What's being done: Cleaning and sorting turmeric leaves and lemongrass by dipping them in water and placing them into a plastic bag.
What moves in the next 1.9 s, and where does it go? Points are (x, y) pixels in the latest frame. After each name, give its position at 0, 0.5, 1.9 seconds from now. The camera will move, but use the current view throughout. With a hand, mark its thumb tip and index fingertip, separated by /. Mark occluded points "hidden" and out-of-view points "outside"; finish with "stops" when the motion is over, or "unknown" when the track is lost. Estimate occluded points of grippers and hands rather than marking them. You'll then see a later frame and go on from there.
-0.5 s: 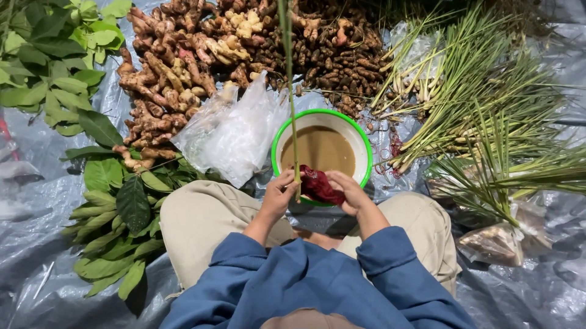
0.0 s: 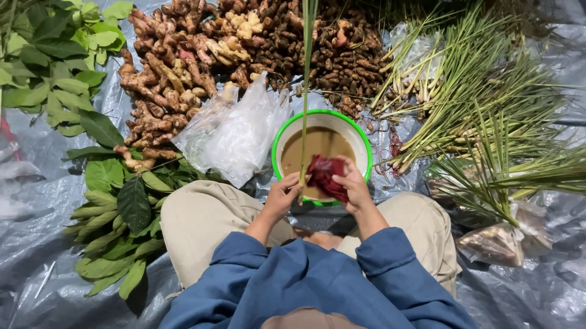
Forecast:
lemongrass stalk: (305, 102) (304, 103) (353, 111)
dark red cloth: (328, 177) (348, 170) (318, 185)
left hand: (300, 184)/(304, 173) (301, 185)/(305, 174) (313, 198)/(314, 204)
right hand: (330, 181)/(335, 158) (362, 164)/(355, 163) (324, 175)/(317, 178)

